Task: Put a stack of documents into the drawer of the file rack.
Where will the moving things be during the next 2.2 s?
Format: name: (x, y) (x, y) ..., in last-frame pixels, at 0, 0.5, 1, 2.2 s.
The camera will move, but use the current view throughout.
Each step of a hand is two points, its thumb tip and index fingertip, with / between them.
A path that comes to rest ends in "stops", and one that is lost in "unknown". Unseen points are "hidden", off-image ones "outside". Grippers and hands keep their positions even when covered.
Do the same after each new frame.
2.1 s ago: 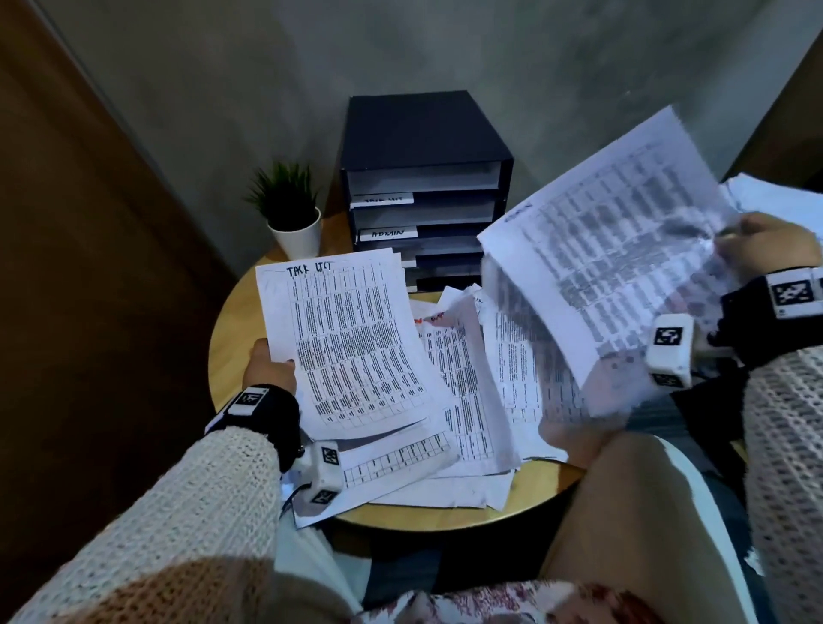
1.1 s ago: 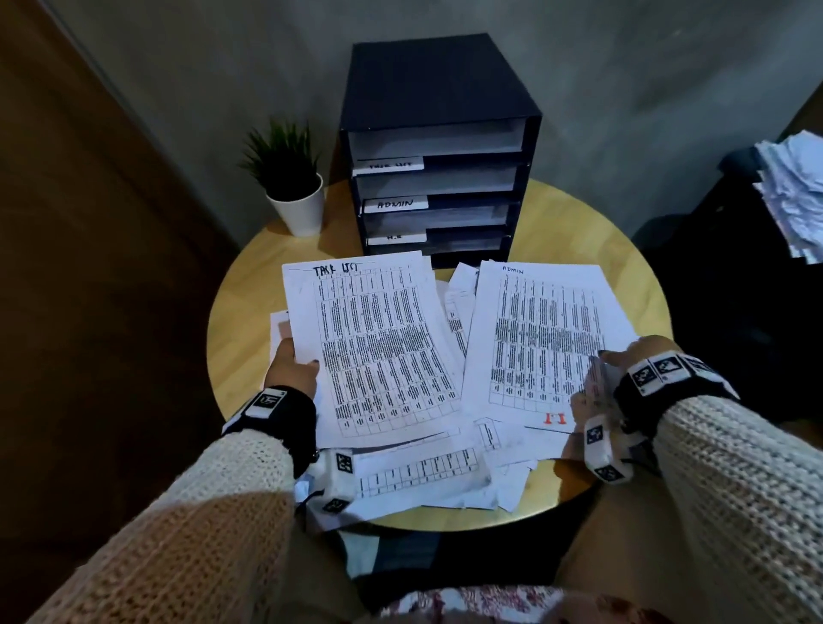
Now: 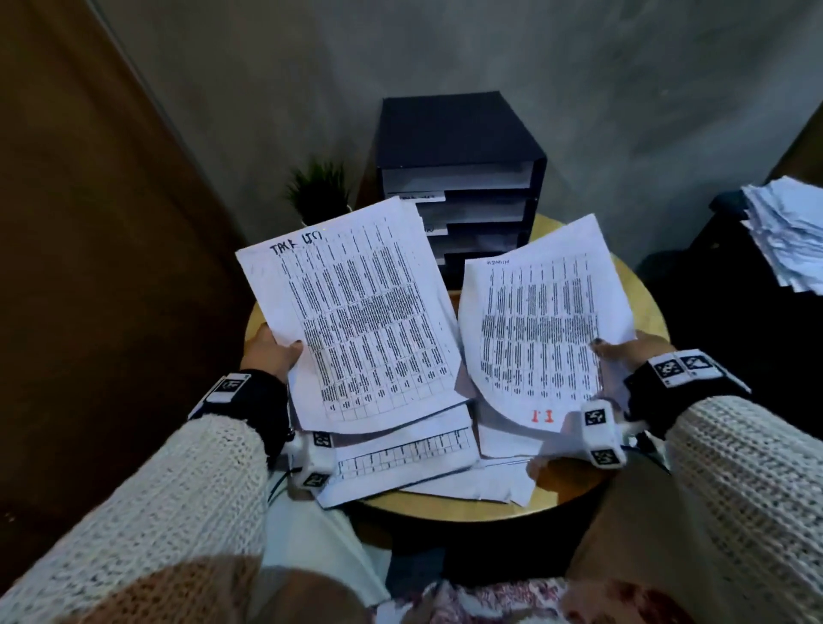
paper stack headed TASK LIST: (358, 322) (391, 349) (421, 375) (380, 317)

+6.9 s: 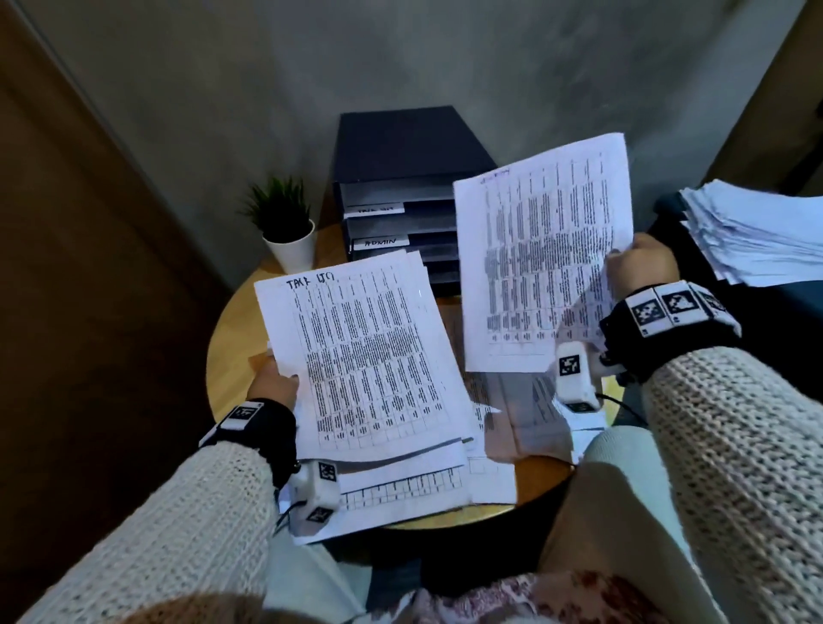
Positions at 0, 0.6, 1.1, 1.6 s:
paper stack headed TASK LIST: (363, 360) (373, 367) (401, 397) (400, 394)
printed sheet headed Admin: hidden (527, 328) (519, 344) (520, 289)
left hand: (293, 377)/(278, 361) (301, 381)/(289, 364) (339, 400)/(328, 389) (336, 400)/(322, 383)

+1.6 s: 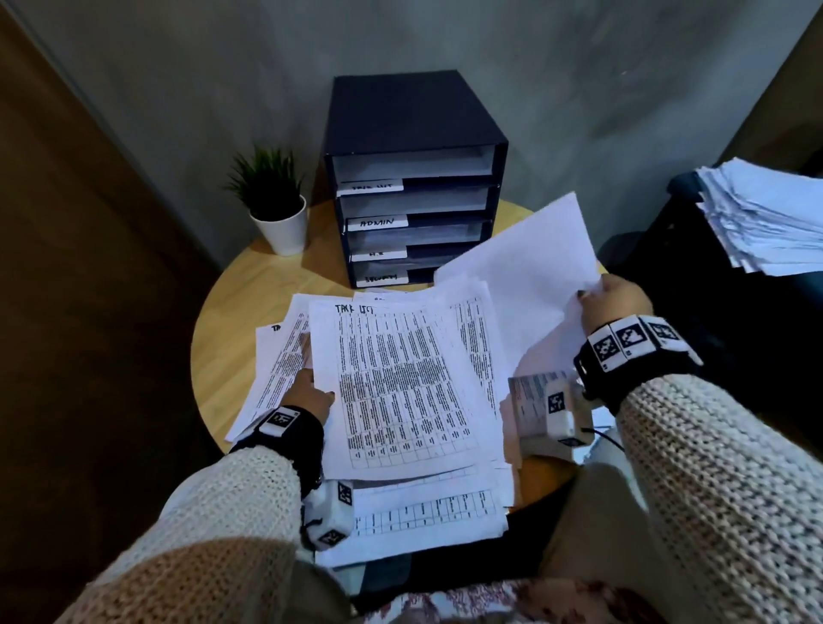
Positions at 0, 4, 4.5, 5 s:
paper stack headed TASK LIST: (396, 386) (360, 350) (368, 356) (399, 383)
left hand: (328, 393)/(314, 374) (285, 362)/(274, 345) (300, 369)/(283, 353) (329, 389)/(314, 364)

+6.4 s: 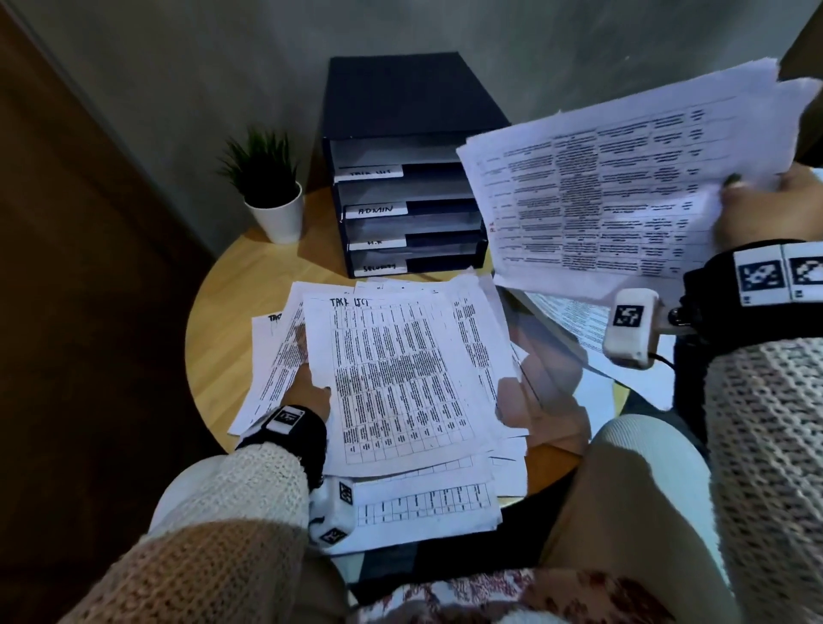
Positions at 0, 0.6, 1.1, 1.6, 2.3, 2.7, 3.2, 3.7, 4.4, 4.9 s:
paper stack headed TASK LIST: (392, 381) (381, 398) (382, 431) (368, 452) (316, 250) (297, 147) (387, 215) (457, 226) (432, 308) (434, 314)
paper stack marked HR in red: (617, 193) (500, 270) (442, 352) (441, 361) (481, 374) (466, 417) stops
left hand: (325, 388)/(309, 364) (322, 389)/(308, 366) (325, 387)/(311, 360) (326, 392)/(314, 363) (228, 260)/(229, 230) (211, 205)/(175, 186) (317, 280)/(281, 280) (341, 293)/(332, 271) (343, 329)/(348, 303) (340, 318)/(338, 292)
right hand: (724, 182)/(716, 193) (599, 271)/(607, 269) (530, 336)/(566, 313) (479, 333)/(498, 296) (544, 347)/(550, 344) (526, 310)/(524, 318) (511, 279)/(484, 287) (558, 282)/(574, 282) (530, 320)/(538, 314) (542, 317)/(543, 308)

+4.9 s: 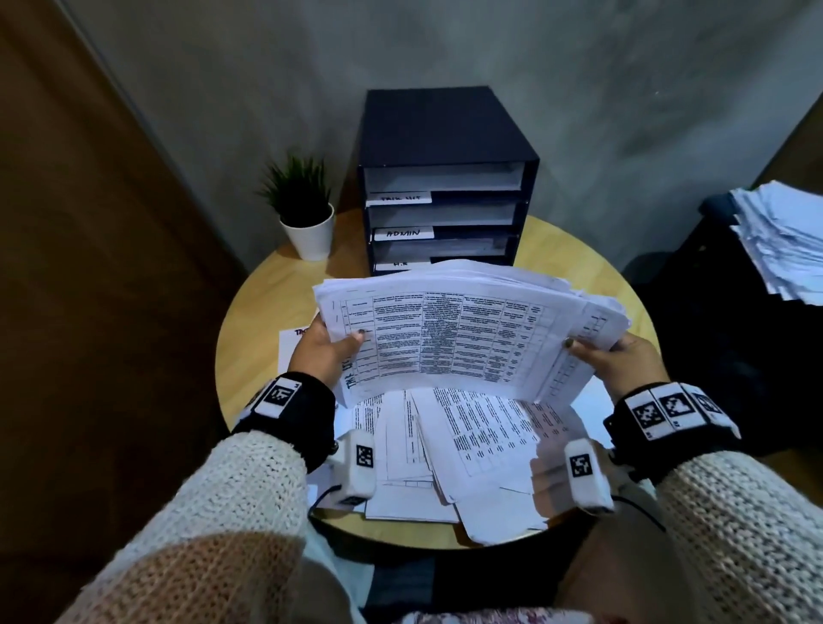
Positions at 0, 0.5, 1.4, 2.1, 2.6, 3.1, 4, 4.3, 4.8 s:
paper stack headed TASK LIST: (457, 337) (460, 335) (452, 314) (457, 246) (445, 202) (443, 180) stops
paper stack marked HR in red: (482, 444) (482, 444) (482, 444) (482, 444) (482, 444) (482, 444) (482, 444) (482, 444) (485, 413)
left hand: (364, 336)/(365, 311) (371, 335)/(369, 312) (348, 238)/(353, 207) (389, 275)/(390, 259) (389, 218)/(388, 226) (398, 198)/(391, 198) (388, 286)/(396, 272) (391, 385)/(394, 371) (421, 419)/(423, 397)
right hand: (565, 345)/(566, 336) (562, 338)/(571, 335) (538, 313)/(537, 306) (516, 278)/(520, 282) (508, 245)/(518, 235) (489, 194)/(492, 185) (504, 303)/(510, 292) (513, 371)/(509, 364) (533, 376)/(537, 365)

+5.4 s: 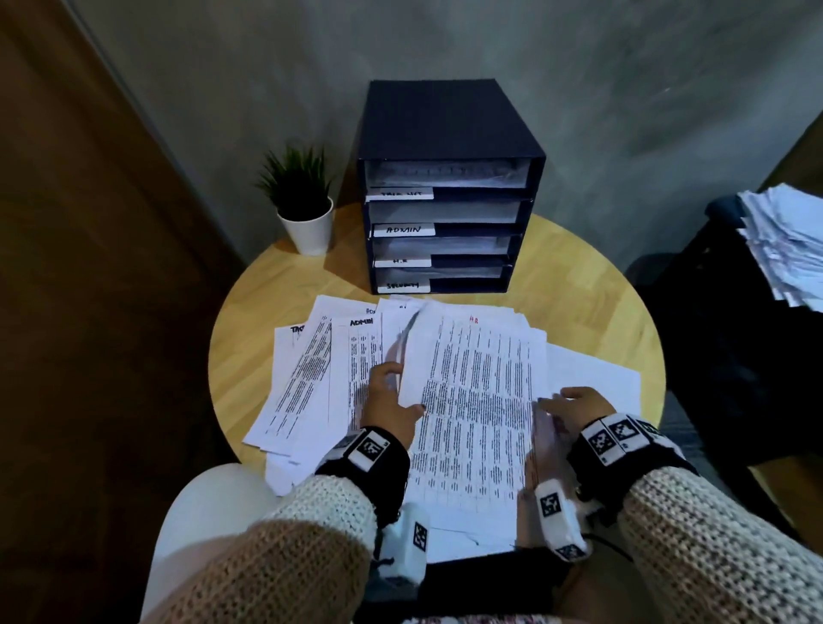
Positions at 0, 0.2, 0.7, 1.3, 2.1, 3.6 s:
paper stack marked HR in red: (473, 412) (467, 408) (487, 420) stops
bunch of loose printed sheets: (393, 335) (393, 335) (393, 335) (396, 353) stops
left hand: (417, 407)/(404, 371) (409, 401)/(389, 368) (407, 386)/(407, 384) (366, 388)/(369, 368) (406, 399)/(395, 382) (392, 380)/(379, 388)
right hand: (536, 401)/(561, 393) (536, 382)/(540, 408) (545, 422)/(551, 406) (549, 416)/(561, 415) (550, 417)/(563, 428) (547, 414)/(571, 416)

